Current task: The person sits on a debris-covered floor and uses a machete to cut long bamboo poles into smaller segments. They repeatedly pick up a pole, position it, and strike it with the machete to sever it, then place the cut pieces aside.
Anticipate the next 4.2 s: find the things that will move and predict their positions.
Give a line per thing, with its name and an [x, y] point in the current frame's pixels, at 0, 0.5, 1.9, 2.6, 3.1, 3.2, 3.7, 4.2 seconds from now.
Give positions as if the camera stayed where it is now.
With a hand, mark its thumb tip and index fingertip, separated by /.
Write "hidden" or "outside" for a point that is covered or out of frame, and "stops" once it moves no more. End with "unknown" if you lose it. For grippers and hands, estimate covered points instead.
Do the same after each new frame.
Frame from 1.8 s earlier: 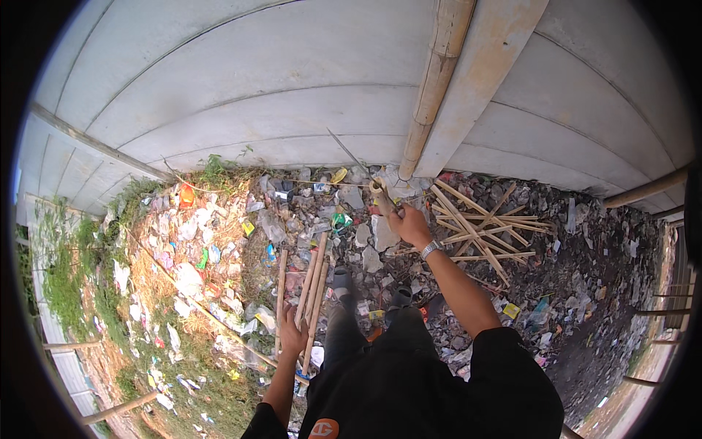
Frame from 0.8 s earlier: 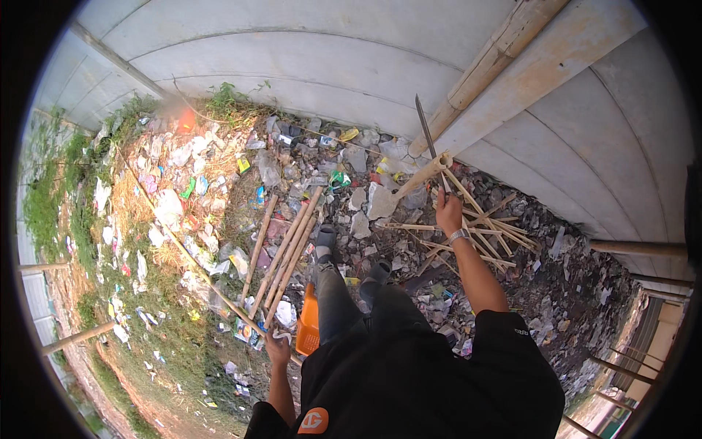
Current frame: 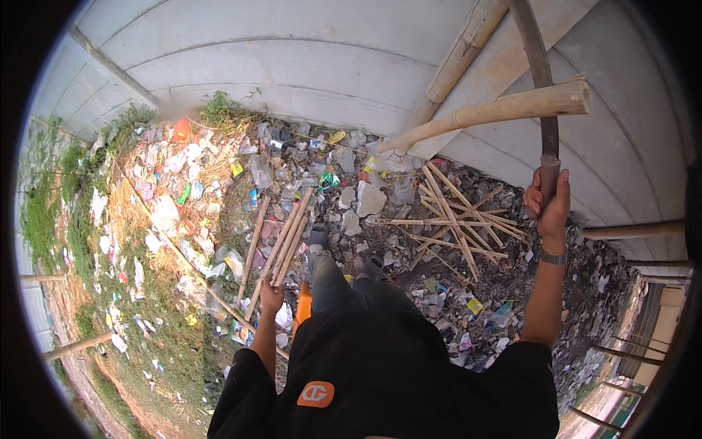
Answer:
machete: [544, 88] [644, 138] [666, 142] [486, 41] [538, 57] [548, 61] [398, 94] hidden
split bamboo pole: [472, 115] [494, 86] [491, 63] [443, 58] outside [476, 91] [395, 114] hidden
left hand: [281, 286]/[270, 275] [293, 302]/[282, 292] [286, 305]/[275, 297] [273, 304]/[262, 296] [280, 290]/[270, 282] [280, 318]/[269, 311] [267, 349]/[257, 346] [283, 269]/[274, 260]
right hand: [560, 170]/[537, 185] [627, 176]/[601, 198] [676, 147]/[654, 173] [511, 96]/[500, 126] [652, 128]/[622, 153] [534, 150]/[520, 180] [410, 142]/[415, 157] unknown

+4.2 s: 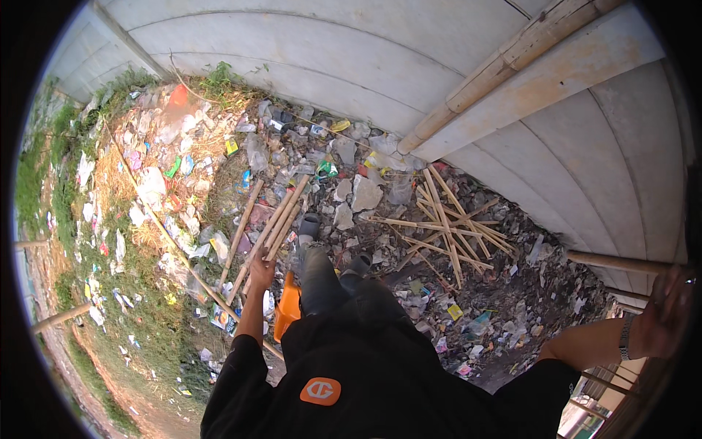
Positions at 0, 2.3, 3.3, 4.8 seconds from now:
machete: hidden [607, 236] [564, 230] [382, 231]
split bamboo pole: hidden [559, 23] [506, 58] [399, 160]
left hand: [277, 261]/[268, 250] [275, 262]/[268, 251] [275, 260]/[268, 250] [432, 181]/[420, 149]

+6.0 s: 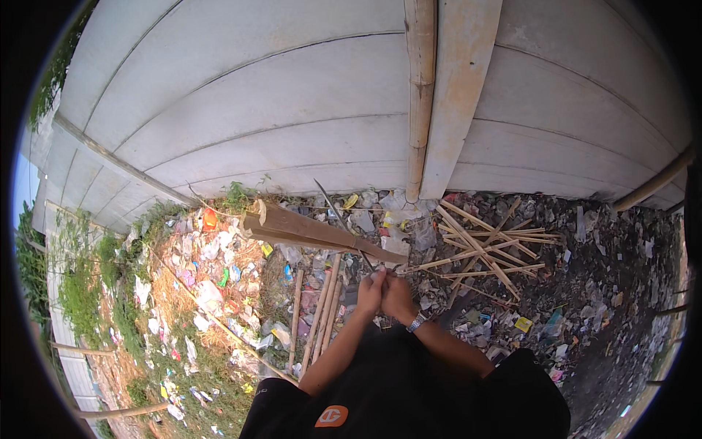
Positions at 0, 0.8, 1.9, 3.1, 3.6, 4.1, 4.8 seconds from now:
machete: [348, 230] [352, 211] hidden [416, 325] [432, 338] [451, 322] [472, 303]
split bamboo pole: [324, 235] [318, 171] [383, 133] [421, 322] [404, 293] [427, 288] [458, 279]
left hand: [381, 269]/[382, 270] [341, 280]/[334, 270] [320, 283]/[315, 276] [390, 286]/[383, 274] [367, 269]/[360, 255] [315, 277]/[309, 268] [310, 295]/[304, 285]
right hand: [371, 288]/[378, 281] [356, 233]/[361, 229] [438, 227]/[443, 237] [418, 360]/[424, 360] [435, 355]/[435, 347] unknown

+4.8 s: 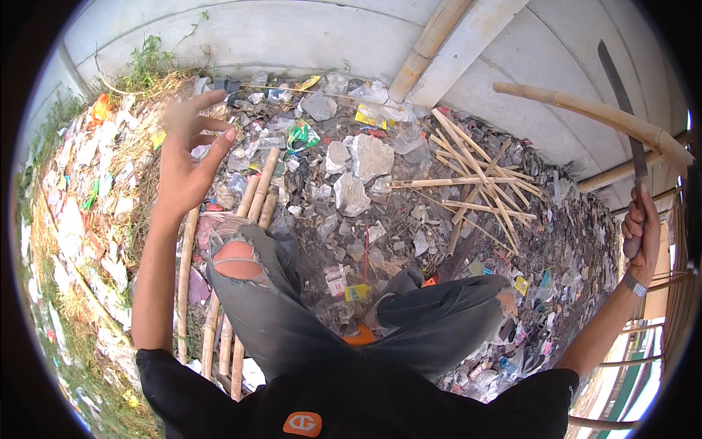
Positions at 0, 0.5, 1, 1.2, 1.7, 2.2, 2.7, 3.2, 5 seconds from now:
machete: [635, 143] [657, 190] [577, 109] [521, 101] [425, 127] [469, 120] [668, 210] [636, 113] [462, 81]
split bamboo pole: [598, 112] [600, 136] [565, 77] [522, 56] [415, 28] [494, 80] [596, 63] [528, 59] [452, 81]
left hand: [229, 133]/[220, 96] [473, 121]/[486, 70] [419, 143]/[409, 118] [401, 157]/[391, 133] [370, 177]/[368, 155] [462, 148]/[461, 161] [637, 257]/[636, 191] [386, 301]/[391, 283] [401, 284]/[406, 275]
right hand: [641, 185]/[634, 192] [648, 293]/[644, 284] [572, 163]/[573, 168] [509, 144]/[513, 152] [413, 158]/[413, 157] [466, 180]/[465, 167] [666, 227]/[657, 210] [618, 149]/[609, 153] [479, 98]/[473, 118]

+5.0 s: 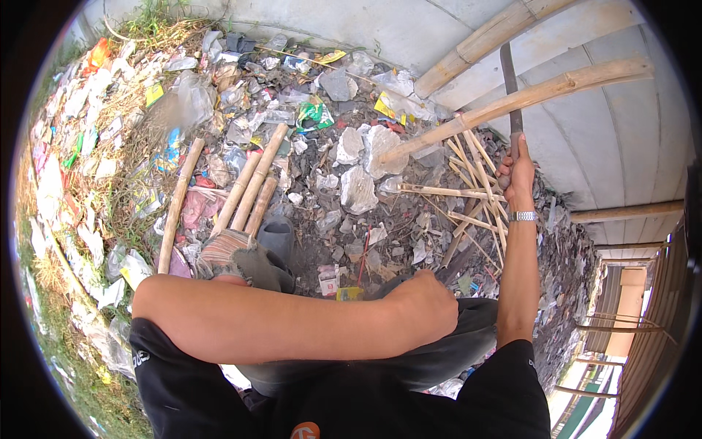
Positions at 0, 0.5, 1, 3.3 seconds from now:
machete: [514, 110] [510, 117] [505, 126] hidden
split bamboo pole: [505, 106] [499, 110] [492, 114] hidden
left hand: [417, 321]/[423, 311] [399, 313]/[408, 306] [410, 335]/[413, 328] [406, 330]/[411, 321]

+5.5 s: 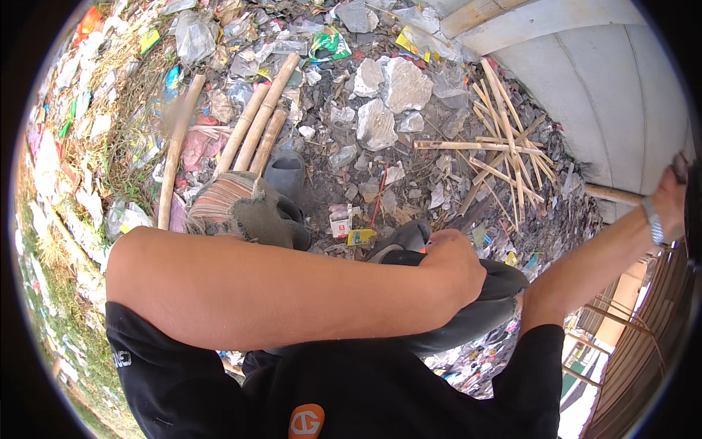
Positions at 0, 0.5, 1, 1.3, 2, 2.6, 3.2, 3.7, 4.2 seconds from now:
machete: [680, 167] [508, 69] [571, 117] [515, 101] [471, 119] [414, 79] [413, 77] [443, 112] [432, 114]
split bamboo pole: hidden [523, 43] [604, 68] [619, 23] outside outside outside [478, 23] [480, 31]
left hand: [430, 282]/[432, 278] [459, 267]/[468, 254] [649, 109]/[626, 29] unknown
right hand: [614, 130]/[609, 127] [482, 112]/[483, 118] [535, 164]/[531, 171] [483, 166]/[489, 167] [492, 228]/[504, 206] [504, 243]/[506, 225] [487, 256]/[546, 179] [520, 216]/[549, 167] [586, 200]/[551, 166]

